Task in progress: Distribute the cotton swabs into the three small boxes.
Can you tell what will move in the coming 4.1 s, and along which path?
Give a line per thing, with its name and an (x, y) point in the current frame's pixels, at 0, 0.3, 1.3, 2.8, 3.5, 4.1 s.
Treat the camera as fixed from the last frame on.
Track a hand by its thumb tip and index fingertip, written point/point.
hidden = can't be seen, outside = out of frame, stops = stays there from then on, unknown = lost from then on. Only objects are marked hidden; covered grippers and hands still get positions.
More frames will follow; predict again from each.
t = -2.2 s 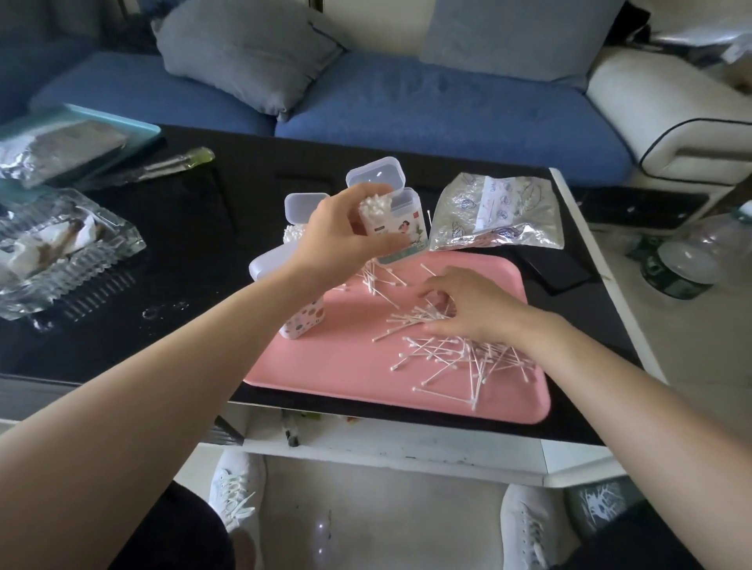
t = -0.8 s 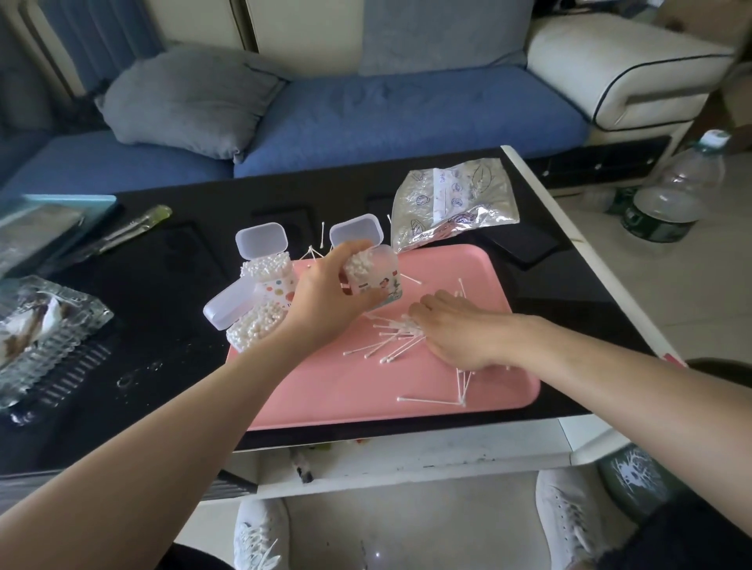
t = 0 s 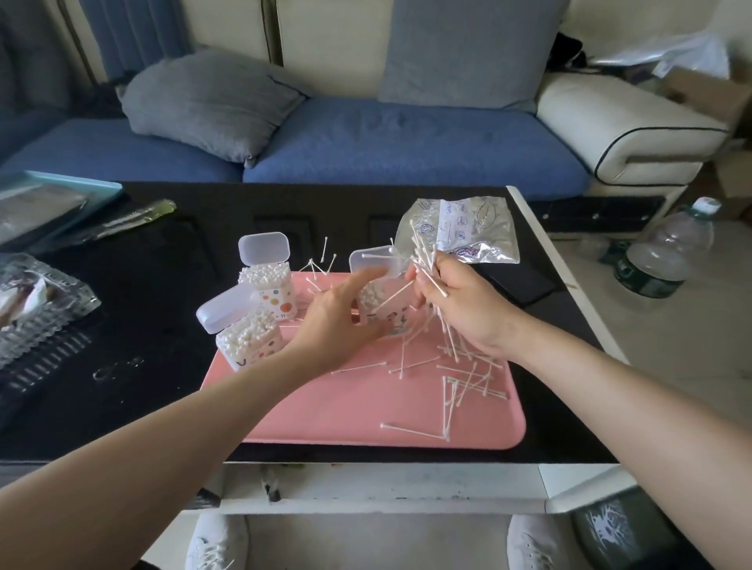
small patterned flip-lid box: (385, 304) (392, 312) (383, 306) (382, 314) (381, 310) (402, 304)
bunch of white cotton swabs: (428, 273) (433, 241) (415, 251) (397, 308) hidden hidden
left hand: (390, 323)/(384, 271) (394, 335)/(395, 281) (399, 322)/(388, 272) (388, 336)/(385, 287) (387, 332)/(380, 286) (404, 324)/(399, 282)
right hand: (412, 270)/(404, 282) (423, 235)/(413, 243) (401, 270)/(394, 260) (409, 301)/(403, 296) (396, 285)/(387, 265) (400, 328)/(404, 269)

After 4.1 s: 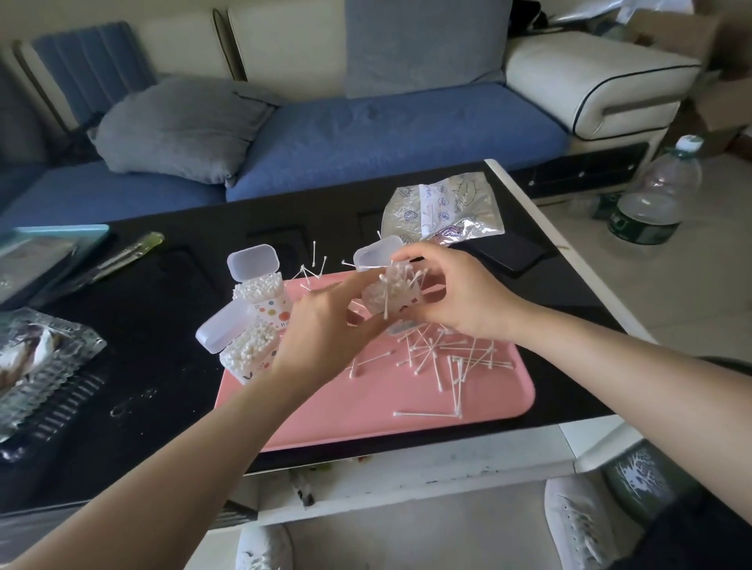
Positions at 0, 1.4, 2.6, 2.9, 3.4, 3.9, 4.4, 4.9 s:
small patterned flip-lid box: (394, 294) (381, 313) (390, 318) (391, 319) (379, 325) (379, 313) (372, 307) (389, 292)
left hand: (398, 313)/(387, 273) (377, 278)/(369, 280) (355, 311)/(358, 301) (354, 302)/(353, 302) (361, 297)/(370, 293) (344, 287)/(366, 277) (362, 267)/(373, 255) (391, 294)/(392, 254)
right hand: (396, 317)/(391, 259) (385, 328)/(376, 277) (404, 336)/(384, 279) (406, 338)/(385, 280) (386, 341)/(366, 281) (386, 329)/(369, 271) (376, 314)/(362, 263) (373, 334)/(372, 259)

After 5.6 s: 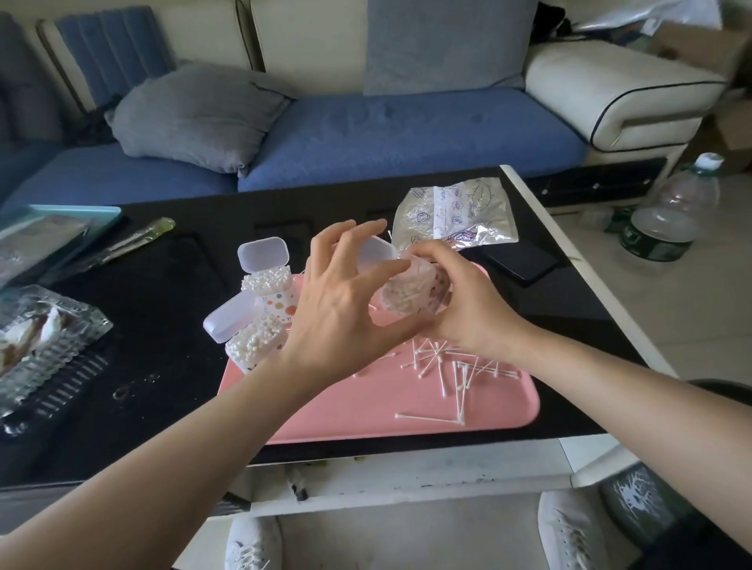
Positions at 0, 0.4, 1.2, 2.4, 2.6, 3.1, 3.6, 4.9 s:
small patterned flip-lid box: (411, 287) (401, 295) (415, 297) (391, 312) (389, 314) (390, 312) (376, 295) (325, 229)
bunch of white cotton swabs: hidden hidden hidden hidden hidden hidden (427, 320) (349, 320)
left hand: (431, 308)/(406, 265) (432, 309)/(416, 286) (413, 310)/(412, 287) (380, 299)/(379, 313) (378, 302)/(383, 308) (384, 311)/(380, 265) (360, 273)/(358, 283) (302, 214)/(301, 221)
right hand: (399, 326)/(402, 263) (399, 334)/(396, 276) (395, 335)/(397, 275) (380, 355)/(373, 290) (380, 356)/(372, 294) (392, 355)/(376, 283) (421, 355)/(399, 276) (347, 337)/(337, 326)

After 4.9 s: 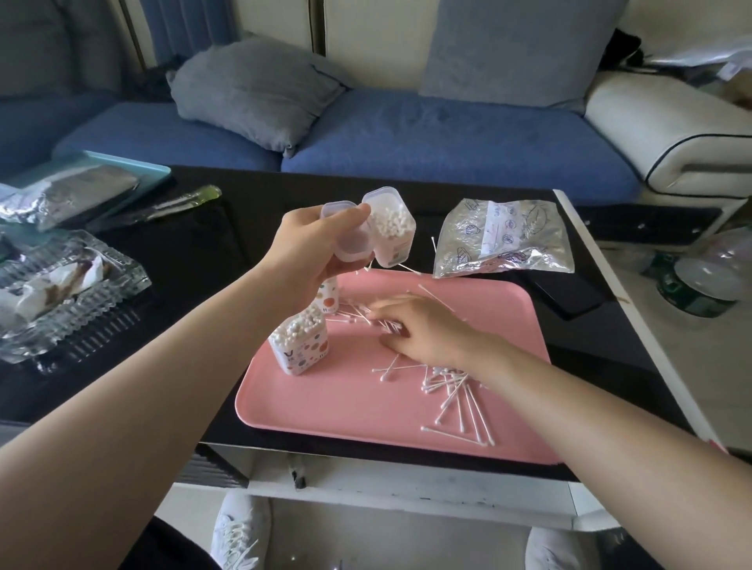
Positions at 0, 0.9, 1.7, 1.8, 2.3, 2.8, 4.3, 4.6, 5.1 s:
small patterned flip-lid box: (388, 229) (411, 256) (425, 273) (425, 274) (434, 281) (438, 293) (431, 310) (422, 320) (417, 325)
bunch of white cotton swabs: (385, 322) (428, 359) (480, 377) (479, 377) (464, 374) (439, 365) (450, 296) (442, 297) (438, 307)
left hand: (369, 210)/(365, 217) (397, 237)/(391, 244) (412, 255)/(407, 257) (412, 255)/(407, 259) (420, 262)/(417, 265) (426, 280)/(419, 284) (417, 292)/(410, 293) (421, 288)/(411, 291) (427, 289)/(413, 295)
right hand: (381, 339)/(372, 326) (411, 380)/(400, 350) (500, 426)/(448, 332) (490, 421)/(451, 323) (468, 400)/(459, 359) (474, 356)/(438, 329) (466, 305)/(474, 318) (477, 312)/(465, 314) (490, 325)/(469, 319)

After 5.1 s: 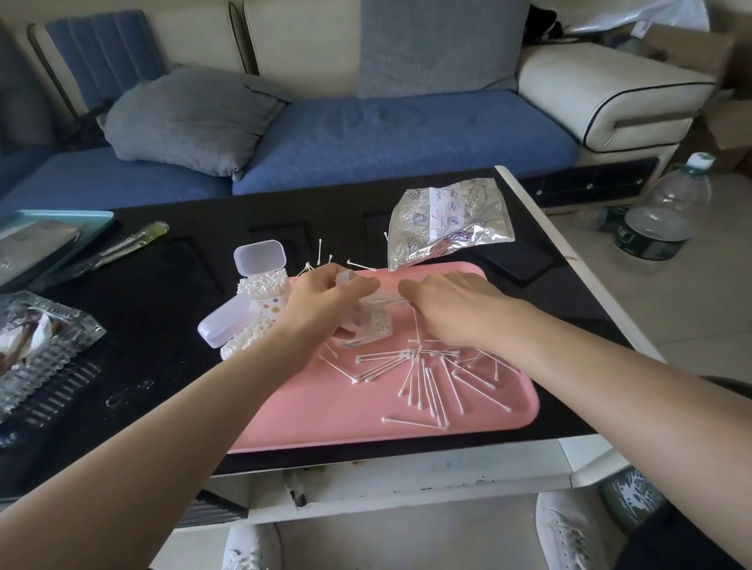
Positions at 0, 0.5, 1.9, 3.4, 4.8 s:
small patterned flip-lid box: (371, 319) (379, 318) (381, 302) (391, 306) (418, 282)
bunch of white cotton swabs: (391, 297) (405, 289) (401, 282) (405, 257) hidden
left hand: (374, 282)/(363, 290) (378, 282)/(370, 292) (370, 271)/(374, 276) (379, 271)/(384, 281) (422, 308)/(410, 245)
right hand: (444, 304)/(422, 303) (403, 298)/(408, 295) (405, 284)/(401, 280) (396, 268)/(384, 246) (399, 317)/(412, 279)

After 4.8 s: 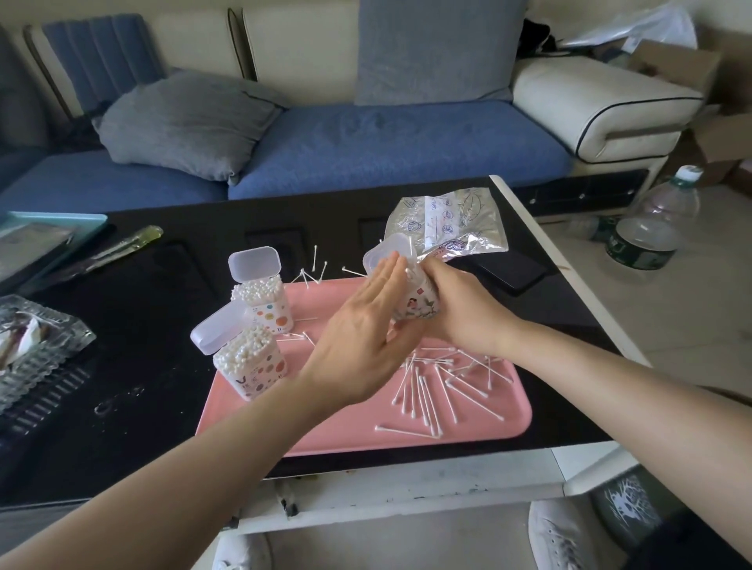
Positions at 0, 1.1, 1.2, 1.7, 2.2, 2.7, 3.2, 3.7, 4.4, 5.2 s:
small patterned flip-lid box: (412, 290) (401, 301) (400, 297) (391, 298) (392, 297) (403, 288) (360, 265) (316, 241) (380, 298) (383, 302)
pile of loose white cotton swabs: (429, 385) (429, 385) (429, 385) (429, 385) (429, 385) (429, 385) (429, 385) (429, 385) (429, 385) (413, 402)
left hand: (417, 317)/(405, 254) (379, 288)/(392, 275) (379, 289)/(383, 267) (359, 296)/(359, 301) (365, 285)/(378, 274) (387, 329)/(402, 267) (374, 280)/(361, 238) (323, 244)/(305, 211) (388, 314)/(371, 266) (372, 362)/(352, 346)
right hand: (394, 326)/(407, 287) (392, 334)/(394, 290) (390, 333)/(392, 288) (383, 336)/(393, 297) (376, 332)/(382, 293) (388, 313)/(394, 293) (361, 295)/(360, 252) (364, 338)/(357, 296) (438, 337)/(426, 312) (401, 378)/(385, 340)

